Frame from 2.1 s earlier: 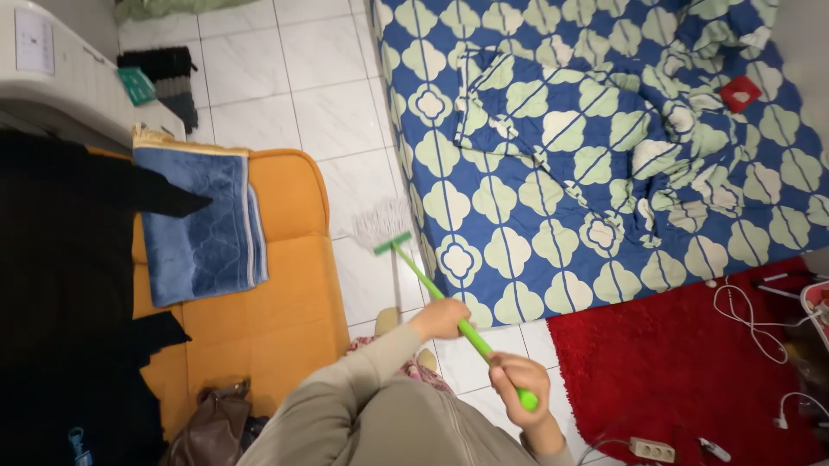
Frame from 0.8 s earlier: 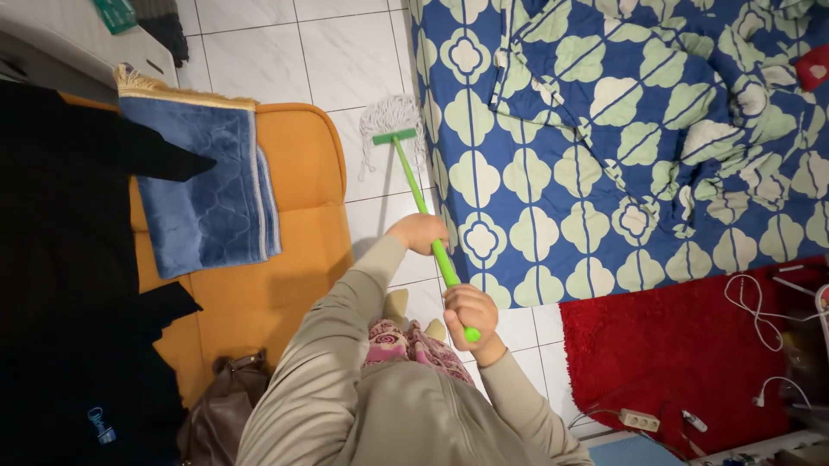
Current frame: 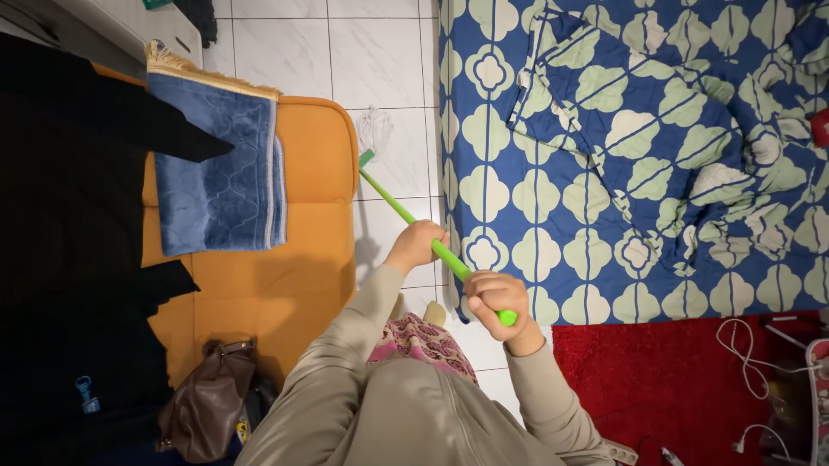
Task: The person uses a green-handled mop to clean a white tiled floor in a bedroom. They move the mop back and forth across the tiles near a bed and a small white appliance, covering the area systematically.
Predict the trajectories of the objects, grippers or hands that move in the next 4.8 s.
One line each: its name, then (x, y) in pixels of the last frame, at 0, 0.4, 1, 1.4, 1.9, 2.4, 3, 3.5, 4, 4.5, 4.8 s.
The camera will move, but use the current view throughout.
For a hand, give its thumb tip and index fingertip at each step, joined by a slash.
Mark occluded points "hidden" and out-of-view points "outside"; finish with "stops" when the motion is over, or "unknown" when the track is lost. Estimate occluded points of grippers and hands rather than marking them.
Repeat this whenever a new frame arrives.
green-handled string mop: (403, 212) (470, 197) (484, 248) (429, 235) (398, 251) (442, 261) (480, 280) (432, 282) (424, 281) (452, 269) (473, 279)
left hand: (448, 235)/(433, 250) (505, 226)/(488, 237) (524, 287)/(504, 292) (461, 274)/(452, 278) (438, 271)/(429, 282) (480, 281)/(466, 288) (509, 320)/(506, 319) (469, 317)/(458, 321) (465, 294)/(456, 308) (489, 284)/(476, 297) (506, 303)/(495, 309)
right hand: (470, 296)/(493, 321) (536, 281)/(548, 311) (569, 348)/(571, 378) (480, 341)/(484, 361) (455, 338)/(474, 359) (498, 366)/(517, 391) (563, 386)/(564, 421) (507, 395)/(500, 417) (490, 371)/(508, 394) (507, 363)/(529, 390) (542, 369)/(546, 401)

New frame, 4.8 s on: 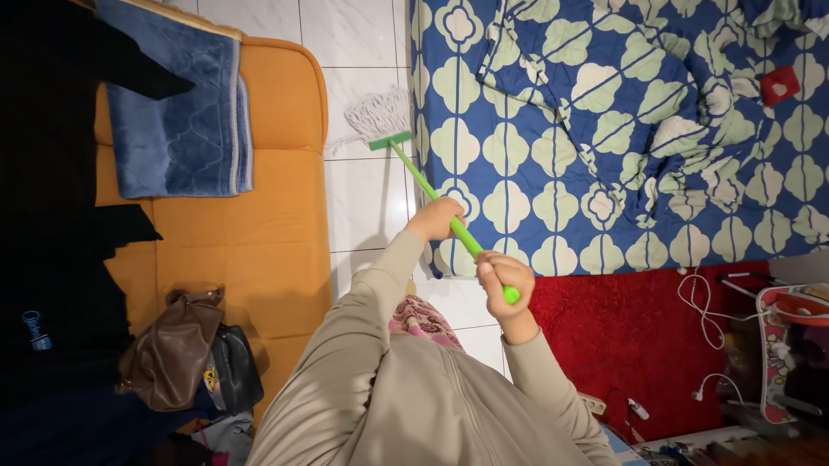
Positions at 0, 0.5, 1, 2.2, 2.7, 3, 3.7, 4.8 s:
green-handled string mop: (426, 186) (434, 238) (388, 218) (429, 236) (445, 283) (427, 283) (389, 382) (396, 399)
left hand: (464, 222)/(453, 228) (472, 287)/(468, 286) (427, 254)/(419, 261) (469, 270)/(455, 274) (488, 326)/(479, 326) (462, 314)/(457, 316) (429, 362)/(423, 370) (445, 398)/(426, 398)
right hand: (485, 259)/(488, 294) (527, 337)/(528, 361) (442, 312)/(448, 335) (498, 327)/(504, 357) (551, 402)/(557, 423) (529, 411)/(523, 420) outside outside

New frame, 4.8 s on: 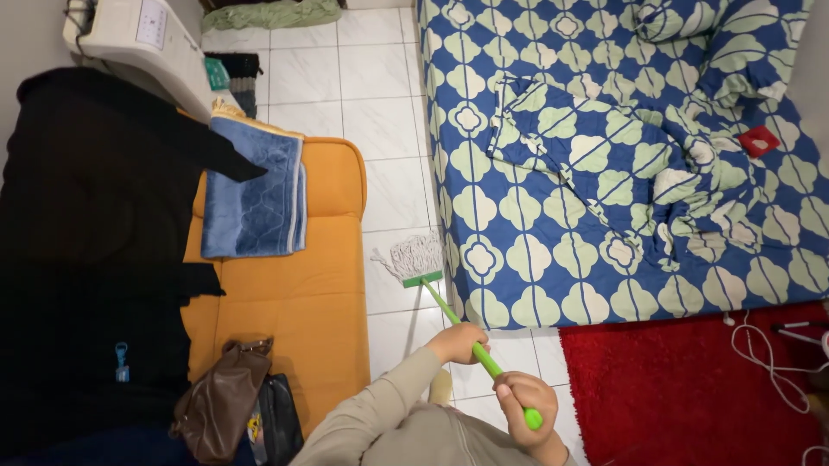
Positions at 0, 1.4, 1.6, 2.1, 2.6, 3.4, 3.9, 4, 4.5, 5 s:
green-handled string mop: (447, 309) (433, 274) (433, 272) (443, 282) (425, 285) (413, 310) (439, 291) (441, 294) (438, 319) (383, 291)
left hand: (489, 351)/(473, 354) (473, 301)/(465, 309) (469, 306)/(467, 308) (486, 325)/(474, 330) (463, 332)/(457, 336) (456, 334)/(444, 346) (481, 322)/(469, 331) (484, 332)/(474, 335) (484, 373)/(476, 371) (425, 334)/(417, 338)
right hand: (501, 386)/(510, 411) (509, 300)/(534, 310) (499, 302)/(522, 316) (499, 323)/(514, 347) (507, 343)/(505, 368) (482, 349)/(509, 363) (500, 342)/(521, 369) (507, 343)/(523, 374) (515, 367)/(521, 397) (436, 334)/(445, 364)

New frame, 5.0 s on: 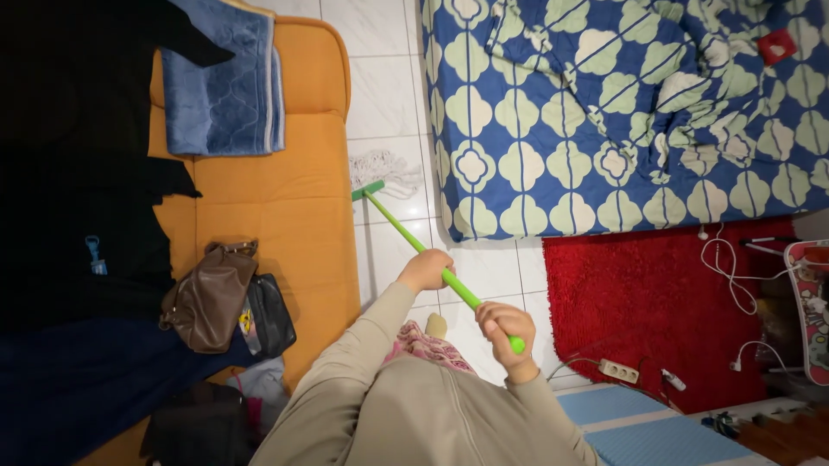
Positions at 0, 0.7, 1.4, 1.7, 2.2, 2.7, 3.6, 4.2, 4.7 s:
green-handled string mop: (412, 239) (443, 255) (471, 298) (418, 291) (395, 303) (472, 293) (481, 312) (442, 327) (502, 343)
left hand: (451, 275)/(442, 278) (487, 278)/(473, 287) (520, 335)/(507, 338) (463, 327)/(459, 325) (447, 320)/(436, 330) (511, 315)/(494, 321) (519, 348)/(512, 347) (483, 339)/(471, 349) (539, 360)/(523, 367)
right hand: (487, 318)/(493, 345) (525, 323)/(549, 346) (583, 394)/(594, 420) (528, 380)/(527, 402) (482, 378)/(501, 405) (553, 376)/(573, 403) (595, 403)/(607, 425) (539, 408)/(557, 430) (614, 435)/(630, 465)

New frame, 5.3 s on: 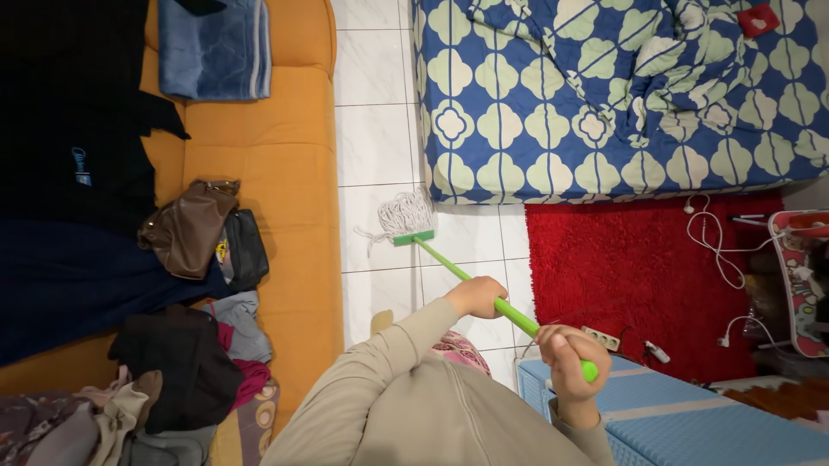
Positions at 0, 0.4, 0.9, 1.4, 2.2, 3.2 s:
green-handled string mop: (455, 268) (381, 260) (364, 280) (435, 279) (431, 294) (392, 292)
left hand: (500, 312)/(493, 310) (426, 299)/(421, 297) (418, 302)/(405, 311) (479, 302)/(463, 308) (476, 333)/(466, 330) (443, 316)/(428, 327)
right hand: (555, 338)/(556, 369) (459, 336)/(461, 361) (431, 345)/(448, 373) (510, 357)/(523, 387) (514, 386)/(518, 411) (460, 362)/(484, 389)

